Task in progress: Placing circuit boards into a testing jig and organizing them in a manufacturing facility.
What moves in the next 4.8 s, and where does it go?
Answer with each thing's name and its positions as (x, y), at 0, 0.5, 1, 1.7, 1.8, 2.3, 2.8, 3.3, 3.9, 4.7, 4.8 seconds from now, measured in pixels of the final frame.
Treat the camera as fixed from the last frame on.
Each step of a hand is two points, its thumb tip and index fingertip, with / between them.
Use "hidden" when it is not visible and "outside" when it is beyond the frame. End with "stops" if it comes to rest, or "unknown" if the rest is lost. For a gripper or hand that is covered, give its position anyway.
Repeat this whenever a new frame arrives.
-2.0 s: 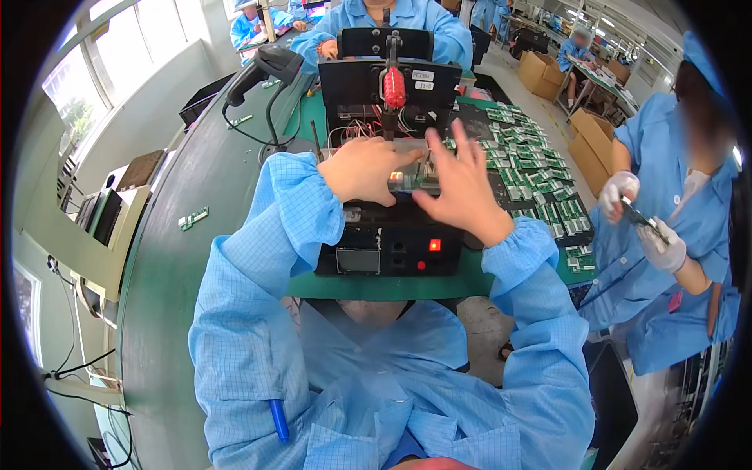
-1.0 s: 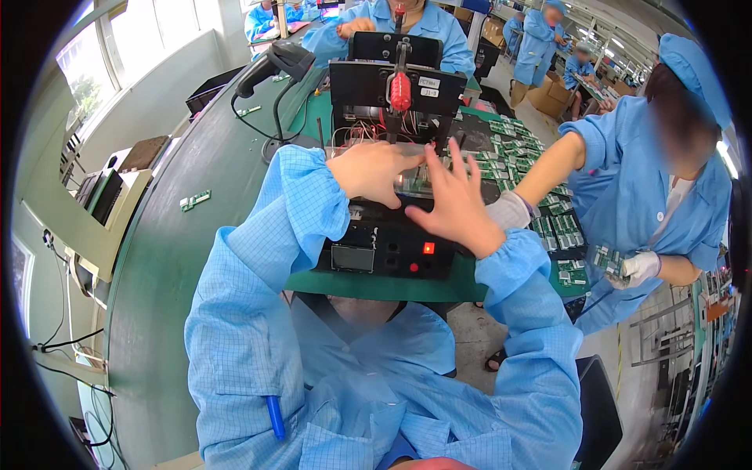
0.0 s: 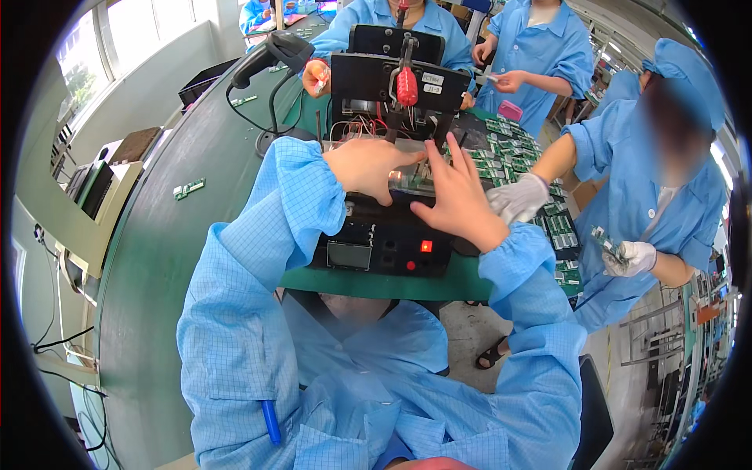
green circuit board: (412, 180) (412, 180) (412, 180) (412, 180) (412, 180) (412, 180) (412, 180) (412, 180) (412, 180) (427, 191) (432, 193)
red-handled clamp lever of the test jig: (407, 86) (407, 86) (407, 86) (407, 86) (407, 86) (407, 86) (407, 86) (407, 86) (412, 98) (406, 21) (406, 21)
left hand: (381, 202)/(422, 154) (377, 204)/(420, 154) (427, 215)/(440, 170) (446, 217)/(441, 177) (447, 220)/(441, 178) (451, 220)/(444, 178) (452, 221)/(443, 175) (455, 225)/(442, 180) (444, 255)/(448, 233) (406, 192)/(401, 182) (415, 205)/(414, 196)
right hand: (417, 205)/(431, 143) (419, 209)/(431, 143) (432, 141)/(436, 132) (429, 151)/(431, 151) (426, 157)/(428, 156) (429, 156)/(431, 152) (428, 153)/(430, 151) (428, 162)/(430, 158) (395, 110)/(405, 83) (441, 218)/(432, 221) (442, 251)/(436, 253)

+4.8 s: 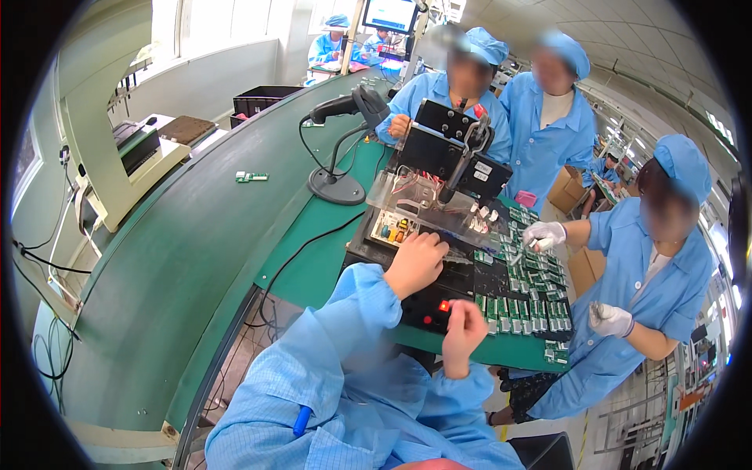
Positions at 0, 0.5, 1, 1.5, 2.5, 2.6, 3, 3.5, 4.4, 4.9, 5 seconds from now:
green circuit board: (456, 254) (335, 228) (354, 147) (377, 139) (270, 200) (247, 212) (253, 196) stops
green circuit board: (481, 308) (481, 308) (481, 308) (481, 308) (481, 308) (481, 308) (481, 308) (482, 311) (460, 271) (430, 243) (428, 242)
left hand: (439, 261)/(440, 253) (348, 232)/(343, 232) (356, 143)/(360, 144) (377, 135)/(381, 136) (244, 202)/(240, 199) (221, 215)/(217, 209) (231, 195)/(224, 186) (277, 209)/(278, 203) (280, 210)/(279, 207) stops
right hand: (457, 301)/(451, 303) (412, 327)/(415, 327) (413, 324)/(415, 328) (410, 326)/(412, 329) (411, 327)/(414, 328) (408, 327)/(410, 328) (415, 327)/(417, 319) (488, 325)/(483, 314) (453, 289)/(451, 274) (426, 248)/(426, 240) (426, 248)/(425, 237)

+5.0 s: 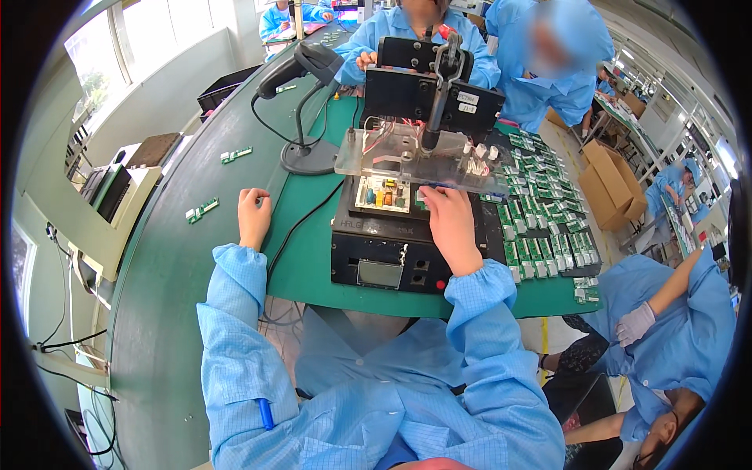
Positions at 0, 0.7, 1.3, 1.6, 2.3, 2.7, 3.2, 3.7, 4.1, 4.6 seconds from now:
green circuit board: (427, 199) (453, 207) stops
red-handled clamp lever of the test jig: (444, 32) (444, 32) (445, 22) (444, 104) stops
left hand: (265, 198)/(265, 195) (295, 116)/(296, 109) (447, 17)/outside (435, 117)/(456, 94) (446, 207)/(456, 173) (440, 198)/(453, 178) (439, 193)/(452, 176) (435, 194)/(451, 177) (426, 187)/(452, 174) (420, 186)/(452, 178)
right hand: (428, 201)/(424, 189) (466, 296)/(463, 290) (453, 303)/(452, 297) (454, 304)/(452, 298) (466, 233)/(493, 183) (455, 213)/(468, 160) (446, 222)/(465, 166) (452, 218)/(467, 165) (451, 211)/(469, 153) (450, 225)/(467, 163)

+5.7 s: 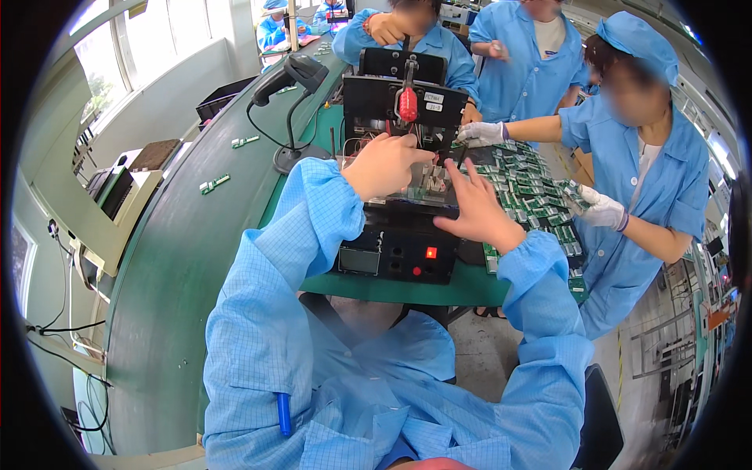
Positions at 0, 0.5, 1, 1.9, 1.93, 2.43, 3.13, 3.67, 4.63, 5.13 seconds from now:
left hand: (405, 172)/(428, 156) (410, 175)/(414, 172) (413, 174)/(414, 174) (413, 174)/(417, 173) (414, 174)/(417, 173) (445, 219)/(452, 183) (453, 210)/(454, 173) (454, 205)/(452, 193) (456, 212)/(451, 213) (453, 216)/(449, 214)
right hand: (450, 206)/(457, 149) (421, 218)/(430, 161) (422, 218)/(438, 158) (430, 211)/(441, 154) (431, 211)/(441, 154) (442, 158)/(440, 148) (432, 156)/(429, 150) (428, 165)/(427, 162) (434, 165)/(431, 159) (435, 160)/(432, 155)

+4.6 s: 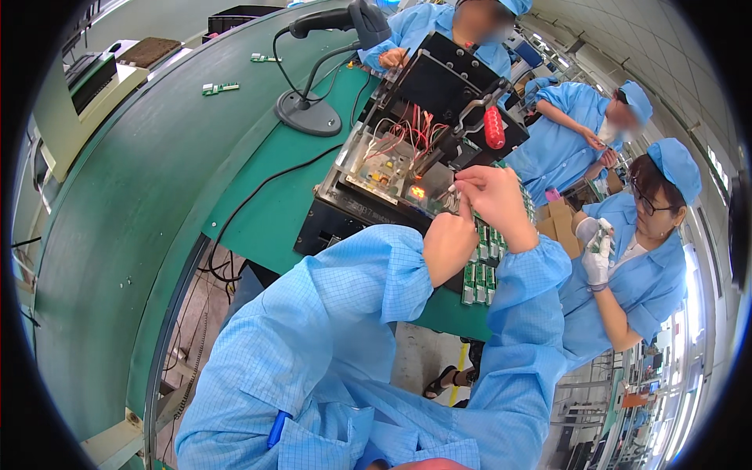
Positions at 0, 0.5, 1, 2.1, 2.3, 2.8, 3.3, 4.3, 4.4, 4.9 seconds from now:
green circuit board: (430, 199) (430, 199) (430, 199) (430, 199) (430, 199) (442, 216) (322, 86) (357, 67) (361, 64) (351, 88)
red-handled clamp lever of the test jig: (493, 127) (493, 127) (493, 127) (539, 71) (510, 62) stops
left hand: (459, 237)/(453, 235) (454, 239)/(450, 235) (456, 239)/(450, 236) (434, 256)/(422, 253) (440, 223)/(438, 212) (424, 220)/(433, 213) (337, 91)/(331, 86) (359, 65)/(363, 64) (363, 63)/(367, 62) (349, 81)/(350, 83)
right hand: (462, 184)/(459, 177) (466, 181)/(463, 173) (464, 183)/(460, 174) (536, 38)/(527, 54) (521, 52)/(522, 67) (418, 293)/(415, 290) (377, 307)/(382, 304) (373, 300)/(379, 299) (373, 299)/(379, 298) (381, 293)/(382, 294)

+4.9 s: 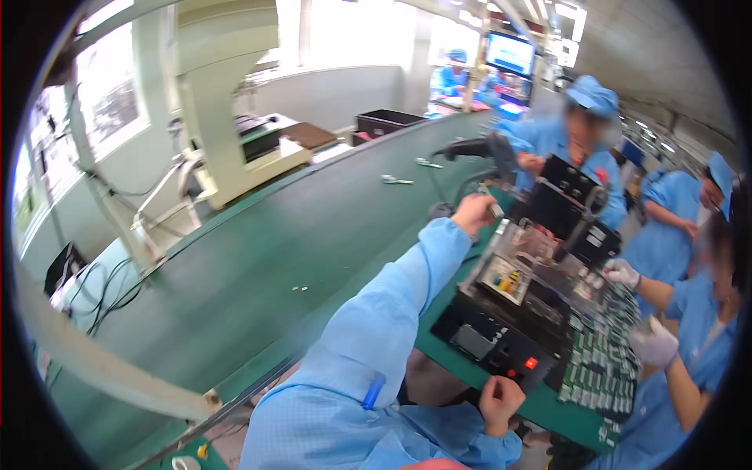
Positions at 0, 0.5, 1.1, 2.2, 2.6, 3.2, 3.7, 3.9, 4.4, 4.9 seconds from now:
green circuit board: (490, 203) (362, 225) (370, 213) stops
green circuit board: (569, 381) (569, 381) (569, 381) (569, 381) (563, 379) (571, 374) (541, 307) (549, 299) (549, 302) (548, 306)
left hand: (488, 197)/(489, 198) (355, 217)/(355, 213) (383, 225)/(383, 220) (398, 239)/(398, 237) (400, 240)/(399, 238) (392, 235)/(394, 233) (393, 238)/(394, 236) (393, 238)/(394, 238) (395, 233)/(397, 230) (462, 192)/(466, 191)
right hand: (491, 378)/(492, 379) (489, 381)/(491, 381) (501, 383)/(502, 384) (548, 401)/(559, 385) (550, 399)/(562, 386) (555, 382)/(567, 372) (521, 309)/(539, 306) (516, 315)/(537, 303) (516, 324)/(535, 306) (506, 310)/(523, 291)

